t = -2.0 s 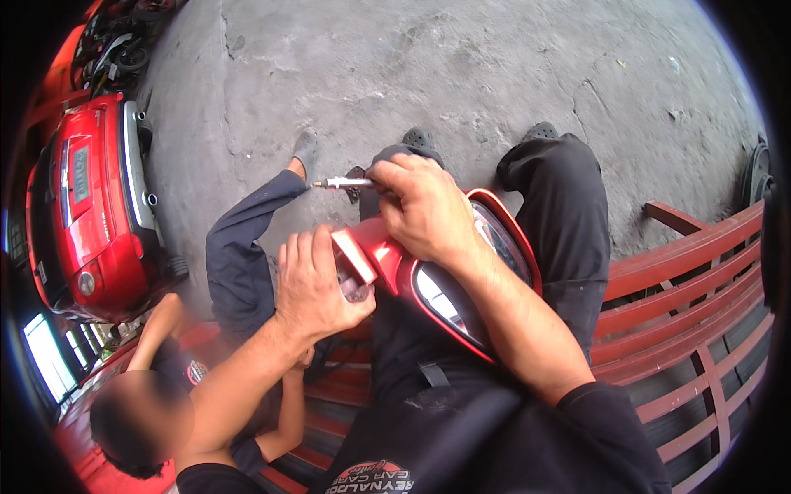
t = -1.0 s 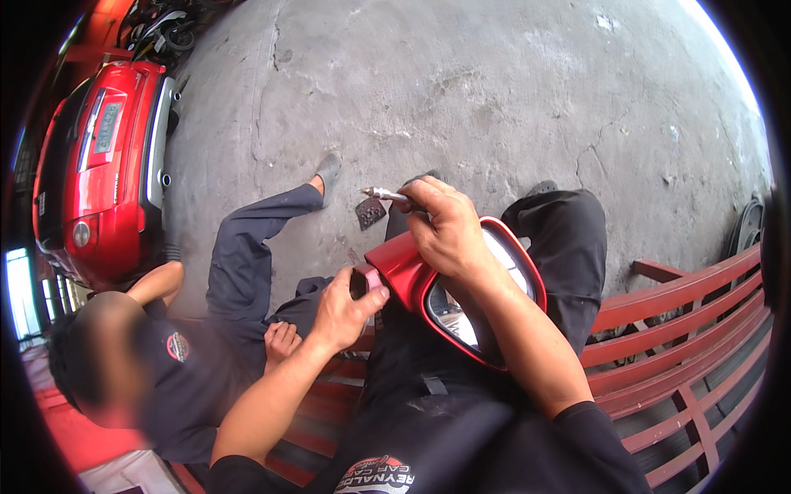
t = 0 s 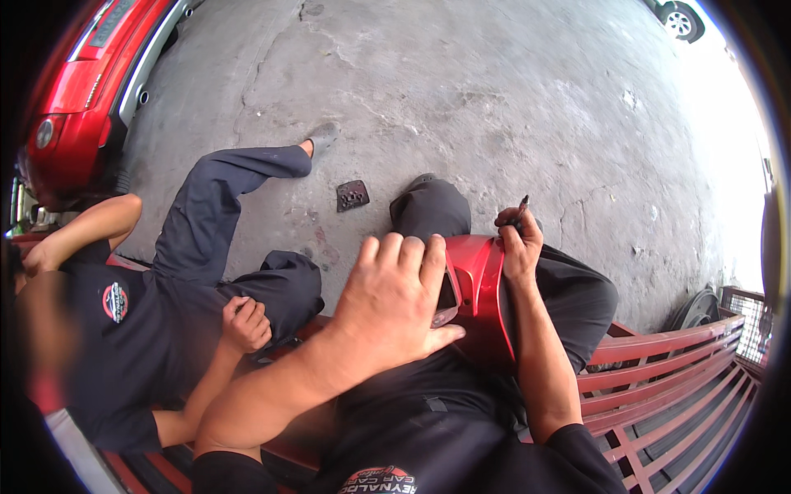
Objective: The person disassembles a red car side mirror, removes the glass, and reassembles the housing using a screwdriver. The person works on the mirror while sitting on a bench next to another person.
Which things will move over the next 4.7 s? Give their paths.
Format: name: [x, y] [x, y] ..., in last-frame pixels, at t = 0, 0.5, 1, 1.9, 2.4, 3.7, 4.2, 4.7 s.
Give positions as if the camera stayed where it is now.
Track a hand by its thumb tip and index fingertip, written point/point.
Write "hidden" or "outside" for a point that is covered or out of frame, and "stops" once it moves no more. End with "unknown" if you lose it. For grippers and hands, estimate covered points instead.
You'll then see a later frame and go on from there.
red car side mirror: [480, 294] [480, 292] [485, 289] [508, 301] [502, 297] [489, 289] [476, 293] [475, 294]
screwdriver with black handle: [515, 219] [514, 214] [517, 212] [528, 182] [431, 141] hidden hidden hidden
left hand: [449, 326]/[437, 239] [465, 329]/[395, 230] [448, 308]/[415, 227] [469, 262]/[464, 183] [430, 222]/[423, 185] [396, 297]/[407, 222] [382, 318]/[379, 252] [393, 298]/[368, 271]
right hand: [507, 229]/[500, 219] [503, 225]/[499, 213] [507, 222]/[501, 211] [483, 204]/[489, 165] [477, 245]/[466, 181] [494, 222]/[473, 224] [464, 234]/[463, 234] [468, 241]/[470, 241]

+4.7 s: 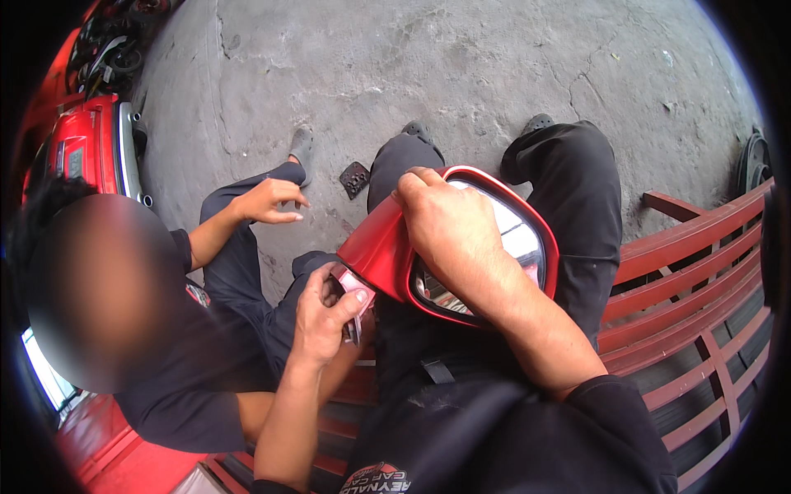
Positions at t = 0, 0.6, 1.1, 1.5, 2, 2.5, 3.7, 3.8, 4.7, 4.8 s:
red car side mirror: [451, 251] [443, 249] [442, 247] [446, 246] [455, 243] [458, 248] [460, 236] [459, 233] [502, 226] [499, 233]
left hand: [359, 291]/[347, 266] [364, 314]/[316, 273] [361, 311]/[315, 270] [368, 283]/[341, 257] [373, 277]/[339, 216] [379, 273]/[343, 234] [384, 281]/[331, 239] [384, 281]/[344, 240] [364, 274]/[441, 270] [353, 266]/[423, 254]
right hand: [408, 203]/[414, 200] [399, 195]/[409, 194] [404, 196]/[405, 190] [411, 194]/[410, 188] [421, 183]/[428, 179] [415, 186]/[427, 186] [544, 289]/[530, 253] [548, 285]/[533, 252] [620, 251]/[591, 222] [610, 263]/[583, 237]

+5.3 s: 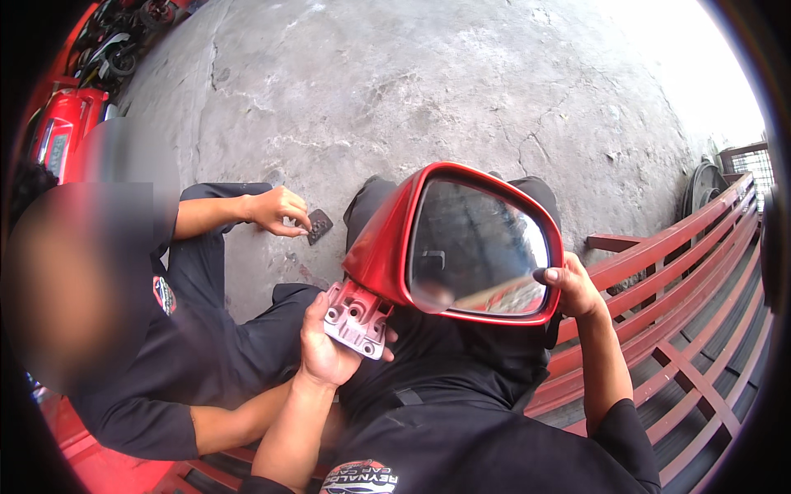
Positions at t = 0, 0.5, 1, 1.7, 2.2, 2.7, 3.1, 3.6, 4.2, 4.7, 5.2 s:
red car side mirror: [455, 249] [450, 245] [444, 245] [449, 246] [460, 246] [453, 242] [465, 235] [567, 136] [538, 150] [519, 123] [471, 101]
screwdriver with black handle: hidden hidden [564, 299] [564, 302] [569, 314] [555, 323] [562, 309] [677, 225] [621, 196] [607, 194] [575, 163]
left hand: [313, 289]/[371, 282] [321, 301]/[373, 295] [316, 316]/[355, 292] [365, 339]/[343, 294] [390, 358]/[325, 270] [381, 320]/[327, 266] [394, 309]/[336, 259] [496, 233]/[418, 174] [491, 256]/[396, 200] [474, 231]/[382, 167] [419, 219]/[324, 162]
right hand: [547, 272]/[532, 269] [532, 262]/[519, 260] [511, 231]/[489, 235] [525, 235]/[503, 240] [533, 243]/[518, 257] [530, 244]/[511, 250] [541, 240]/[523, 237] [681, 165]/[657, 150] [654, 141]/[618, 145] [626, 137]/[593, 128] [572, 85]/[541, 85]

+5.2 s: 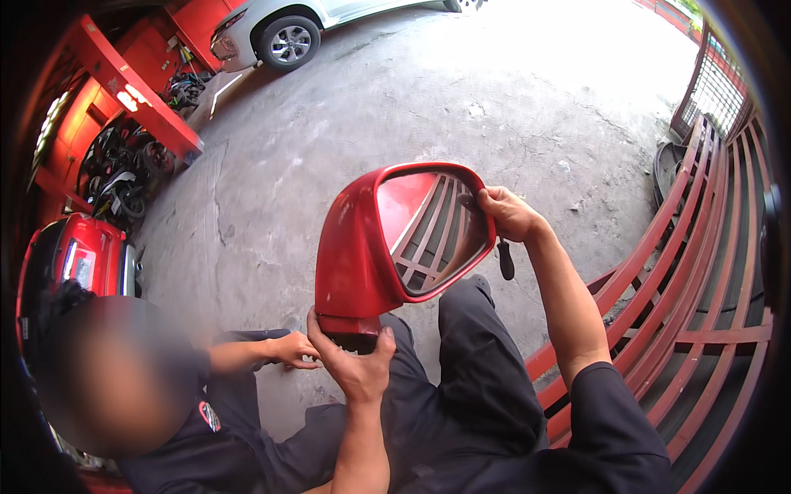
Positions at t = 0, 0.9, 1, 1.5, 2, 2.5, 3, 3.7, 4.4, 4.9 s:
red car side mirror: [402, 241] [360, 275] [368, 275] [431, 303] [461, 338] [469, 335] [466, 307] [578, 241] [501, 212] [456, 235]
screwdriver with black handle: [503, 247] [464, 255] [472, 259] [533, 324] [558, 346] [570, 341] [558, 306] [540, 264] hidden hidden
left hand: [384, 331]/[318, 307] [371, 350]/[297, 341] [372, 350]/[303, 340] [395, 372]/[334, 342] [413, 400]/[366, 367] [394, 399]/[382, 381] [390, 367]/[378, 346] [508, 369]/[482, 333] [438, 294]/[424, 280] [466, 319]/[459, 303]
right hand: [476, 190]/[459, 200] [419, 216]/[414, 228] [426, 221]/[419, 233] [492, 276]/[493, 288] [519, 293]/[518, 299] [524, 296]/[526, 299] [537, 304]/[533, 282] [525, 291]/[518, 280] [606, 200]/[605, 177] [506, 229]/[510, 181]

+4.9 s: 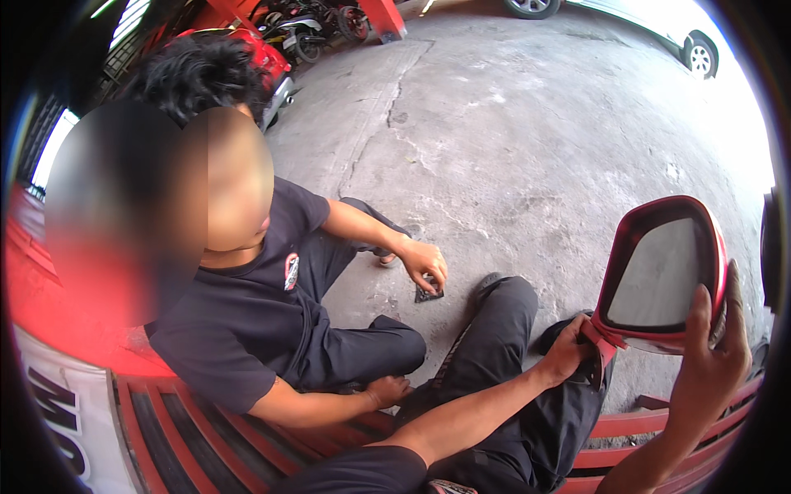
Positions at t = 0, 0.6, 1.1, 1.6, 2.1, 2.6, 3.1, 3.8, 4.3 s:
red car side mirror: [659, 274] [678, 287] [638, 213] [627, 244] [615, 245] [619, 212] [571, 252] [607, 271] [580, 347]
screwdriver with black handle: hidden hidden [618, 308] [625, 301] [631, 295] [636, 290] [586, 341] [665, 386] [631, 450]
left hand: [599, 346]/[601, 328] [648, 315]/[673, 296] [535, 229]/[542, 191] [522, 291]/[522, 272] [559, 308]/[560, 292] [557, 266]/[550, 227] [494, 309]/[492, 268] [515, 335]/[513, 315] [492, 377]/[489, 354]
right hand: [711, 306]/[730, 273] [682, 320]/[672, 286] [686, 283]/[662, 257] [685, 292]/[697, 270] [660, 275]/[690, 236] [695, 251]/[677, 236] [647, 286]/[628, 288] [681, 309]/[688, 287] [640, 386]/[636, 382]

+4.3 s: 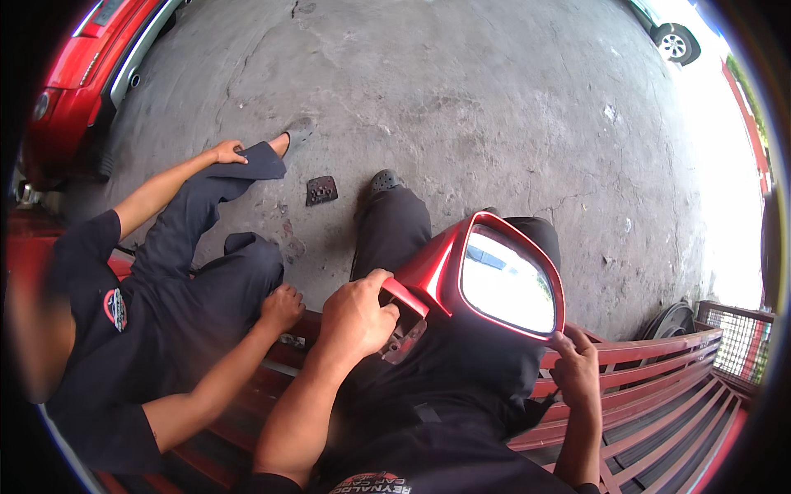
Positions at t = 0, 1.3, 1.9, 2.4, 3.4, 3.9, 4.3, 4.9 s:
red car side mirror: [488, 278] [480, 267] [474, 287] [479, 284] [487, 266] [486, 262] [485, 254] [490, 265]
screwdriver with black handle: [550, 398] [374, 255] [387, 327] [429, 348] [435, 341] [425, 330] [411, 310] [413, 326]
left hand: [381, 310]/[376, 280] [388, 295]/[364, 202] [368, 370]/[391, 309] [405, 393]/[434, 334] [417, 387]/[432, 331] [410, 374]/[421, 316] [405, 352]/[408, 296] [426, 339]/[417, 297]
right hand: [559, 330]/[553, 322] [378, 131]/[324, 161] [418, 279]/[417, 245] [442, 257]/[433, 246] [436, 226]/[429, 233] [431, 228]/[426, 230] [429, 222]/[429, 226] [432, 231]/[441, 229]

